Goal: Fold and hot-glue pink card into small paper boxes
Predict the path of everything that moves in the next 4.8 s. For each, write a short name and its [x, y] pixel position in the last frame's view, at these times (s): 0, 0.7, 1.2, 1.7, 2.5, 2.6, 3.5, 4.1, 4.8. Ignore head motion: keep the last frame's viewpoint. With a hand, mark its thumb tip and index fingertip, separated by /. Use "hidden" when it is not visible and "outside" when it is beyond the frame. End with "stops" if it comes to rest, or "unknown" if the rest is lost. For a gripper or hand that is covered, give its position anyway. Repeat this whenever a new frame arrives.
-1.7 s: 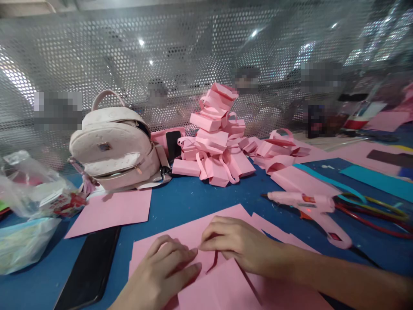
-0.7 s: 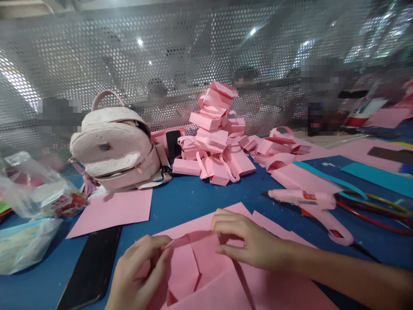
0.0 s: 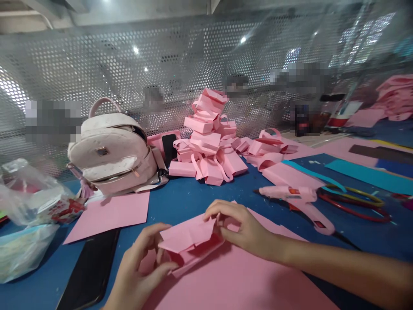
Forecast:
folded pink paper box: [191, 244] [188, 239] [188, 236] [192, 248] [191, 252] [193, 258] [202, 266] [192, 244] [193, 273]
left hand: [175, 255]/[168, 229] [176, 254]/[172, 216] [168, 234]/[167, 224] [171, 241]/[183, 240] [174, 247]/[173, 215] [177, 252]/[186, 239] [172, 241]/[181, 247] [163, 238]/[173, 221] [183, 288]/[186, 271]
right hand: [211, 225]/[205, 223] [206, 236]/[203, 218] [209, 219]/[205, 229] [210, 243]/[201, 235] [207, 241]/[195, 224] [206, 243]/[195, 237] [208, 229]/[217, 237] [206, 242]/[211, 226] [219, 278]/[225, 272]

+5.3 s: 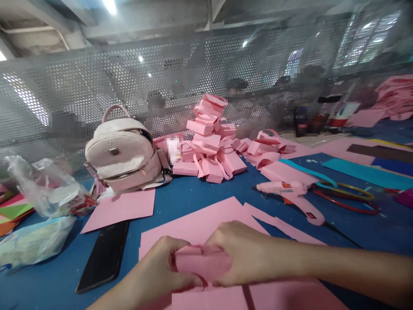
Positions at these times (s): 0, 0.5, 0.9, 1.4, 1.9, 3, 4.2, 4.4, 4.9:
folded pink paper box: [203, 277] [202, 282] [200, 267] [198, 266] [194, 254] [200, 258] [193, 249] [198, 255] [201, 251]
left hand: [198, 277]/[199, 273] [198, 294]/[197, 289] [196, 264]/[192, 263] [194, 267]/[188, 265] [187, 243]/[200, 234] [180, 245]/[196, 239] [191, 246]/[197, 244] [193, 242]/[193, 242] [189, 246]/[195, 249]
right hand: [219, 282]/[230, 268] [215, 287]/[223, 272] [207, 255]/[221, 245] [212, 259]/[219, 249] [207, 231]/[193, 240] [213, 280]/[186, 231] [209, 256]/[199, 239] [205, 235]/[197, 236] [204, 241]/[197, 245]

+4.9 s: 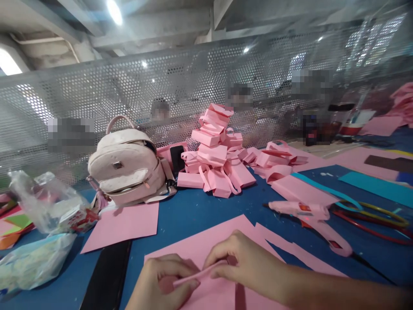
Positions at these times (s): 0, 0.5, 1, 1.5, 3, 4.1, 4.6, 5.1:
folded pink paper box: [210, 288] [207, 305] [206, 283] [200, 282] outside [200, 216] [198, 207] [198, 207]
left hand: [196, 281]/[202, 285] [196, 274]/[202, 290] [185, 270]/[190, 285] [177, 260]/[178, 276] outside/[179, 236] [203, 234]/[185, 190] [133, 248]/[147, 218] [132, 233]/[145, 222]
right hand: [214, 276]/[205, 280] [206, 271]/[199, 277] [219, 252]/[217, 259] [204, 277]/[197, 252] outside/[192, 238] outside outside [201, 264]/[190, 240]

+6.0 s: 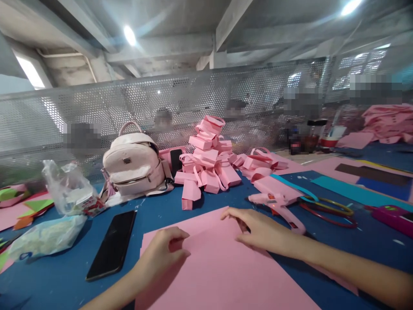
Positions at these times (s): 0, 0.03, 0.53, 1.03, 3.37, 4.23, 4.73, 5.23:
small pink card sheet: [210, 254] [210, 253] [200, 248] [197, 240] [196, 230] [193, 236] [195, 235] [197, 231]
left hand: [184, 249]/[191, 244] [184, 248]/[192, 243] [186, 246]/[193, 246] [186, 247]/[199, 238] [200, 289]/[210, 276] unknown
right hand: [242, 237]/[223, 220] [239, 235]/[221, 221] [213, 232]/[206, 236] [215, 234]/[204, 238] [214, 220]/[211, 229] [201, 236]/[195, 240] [209, 238]/[201, 239] [209, 235]/[202, 238]

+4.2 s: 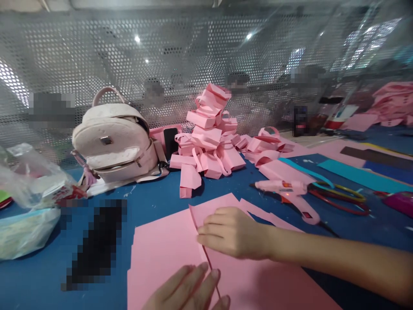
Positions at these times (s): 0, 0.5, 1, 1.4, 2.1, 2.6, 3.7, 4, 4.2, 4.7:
small pink card sheet: [206, 254] [206, 251] [206, 244] [206, 243] [207, 249] [209, 247] [196, 239] [196, 236] [197, 235] [193, 239]
right hand: [207, 234]/[199, 237] [216, 236]/[206, 235] [216, 231]/[206, 233] [214, 230]/[206, 230] [220, 265]/[213, 263] [222, 265]/[213, 263] [210, 241]/[218, 242] stops

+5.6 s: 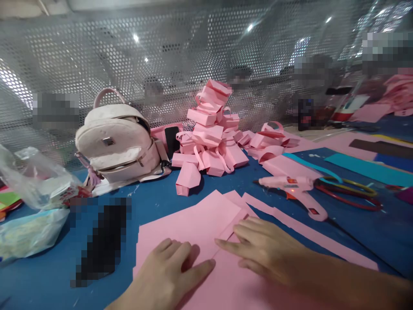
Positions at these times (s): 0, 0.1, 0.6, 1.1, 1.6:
left hand: [197, 268]/[214, 259] [198, 269]/[215, 253] [185, 262]/[204, 245] [189, 257]/[190, 268] [186, 257]/[194, 262]
right hand: [237, 260]/[218, 243] [240, 252]/[220, 237] [243, 247]/[223, 230] [218, 227]/[228, 235] [217, 229]/[224, 233]

